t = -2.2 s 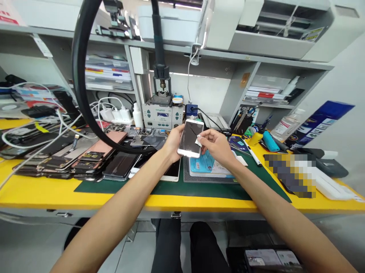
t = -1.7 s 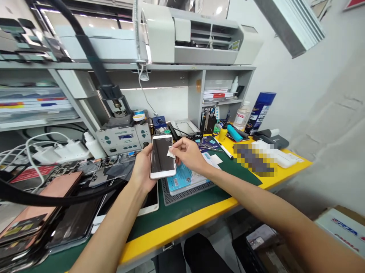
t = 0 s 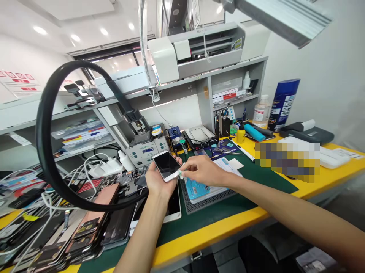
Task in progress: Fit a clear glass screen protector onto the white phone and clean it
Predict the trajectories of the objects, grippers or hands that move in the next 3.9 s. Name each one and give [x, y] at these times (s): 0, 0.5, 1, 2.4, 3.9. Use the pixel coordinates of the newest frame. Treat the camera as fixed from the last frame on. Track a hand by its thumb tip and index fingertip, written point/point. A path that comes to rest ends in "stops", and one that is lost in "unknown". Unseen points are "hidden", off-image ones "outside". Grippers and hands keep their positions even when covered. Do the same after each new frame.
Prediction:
white phone: [167, 165] [174, 163] [168, 161] [186, 166] [185, 168]
small white cleaning wipe: [181, 174] [206, 130] [204, 134] hidden hidden
left hand: [158, 161]/[168, 152] [165, 155]/[176, 150] [157, 154]/[169, 148] [179, 154]/[193, 152] [179, 154]/[196, 154]
right hand: [184, 173]/[180, 174] [207, 131]/[203, 131] [204, 137]/[200, 134] [196, 144]/[192, 143] [196, 149]/[192, 146]

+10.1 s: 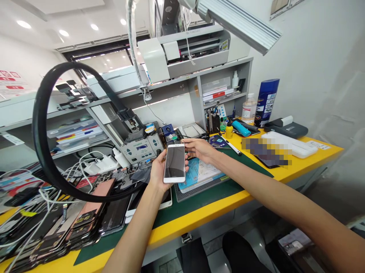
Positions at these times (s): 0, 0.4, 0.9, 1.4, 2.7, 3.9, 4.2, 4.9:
white phone: [175, 163] [175, 163] [175, 163] [175, 163] [174, 163] [165, 162] [167, 162] [178, 166]
clear glass screen protector: hidden hidden hidden hidden hidden [169, 160] [171, 160] [177, 139]
left hand: [168, 150]/[184, 151] [168, 151]/[183, 151] [168, 151]/[184, 151] [168, 151]/[184, 151] [168, 152]/[181, 152] [159, 151]/[172, 149] [159, 151]/[171, 150] [167, 160]/[169, 154]
right hand: [185, 145]/[181, 141] [185, 145]/[181, 141] [185, 145]/[180, 141] [185, 145]/[181, 141] [185, 148]/[181, 144] [170, 180]/[168, 158] [178, 176]/[174, 157] [185, 154]/[180, 140]

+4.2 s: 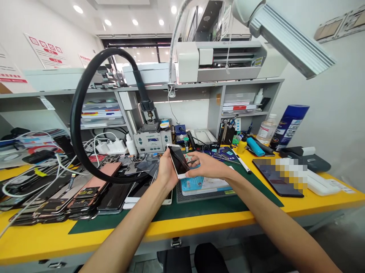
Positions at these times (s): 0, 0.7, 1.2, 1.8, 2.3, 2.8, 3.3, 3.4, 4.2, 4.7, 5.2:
white phone: [179, 161] [187, 167] [202, 175] [209, 174] stops
clear glass screen protector: [181, 159] [192, 140] [189, 144] [184, 147] [183, 145] [178, 144] [172, 148] stops
left hand: [171, 148]/[183, 150] [176, 159]/[178, 153] [175, 164]/[175, 165] [162, 159]/[160, 153] unknown
right hand: [185, 177]/[184, 158] [198, 157]/[193, 142] [194, 160]/[190, 145] [190, 163]/[188, 147] [188, 163]/[188, 145] [185, 163]/[187, 141] [180, 169]/[177, 151] [179, 170]/[176, 153] stops

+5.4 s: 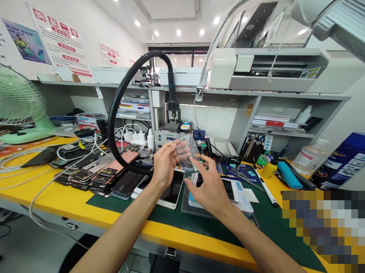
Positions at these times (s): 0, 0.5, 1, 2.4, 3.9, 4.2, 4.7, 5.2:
clear glass screen protector: [188, 153] [188, 153] [188, 154] [187, 153] [187, 154] [191, 153] [197, 153] [210, 151]
left hand: [177, 144]/[180, 143] [176, 145]/[180, 144] [177, 145]/[180, 145] [176, 145]/[178, 140] [178, 146]/[182, 143] [190, 153]/[192, 156] [197, 158]/[197, 162] [209, 178]/[204, 185]
right hand: [190, 178]/[190, 158] [192, 177]/[192, 158] [190, 178]/[192, 157] [189, 179]/[192, 159] [189, 179]/[193, 158] [191, 176]/[195, 156] [202, 160]/[199, 164] [221, 151]/[214, 154]

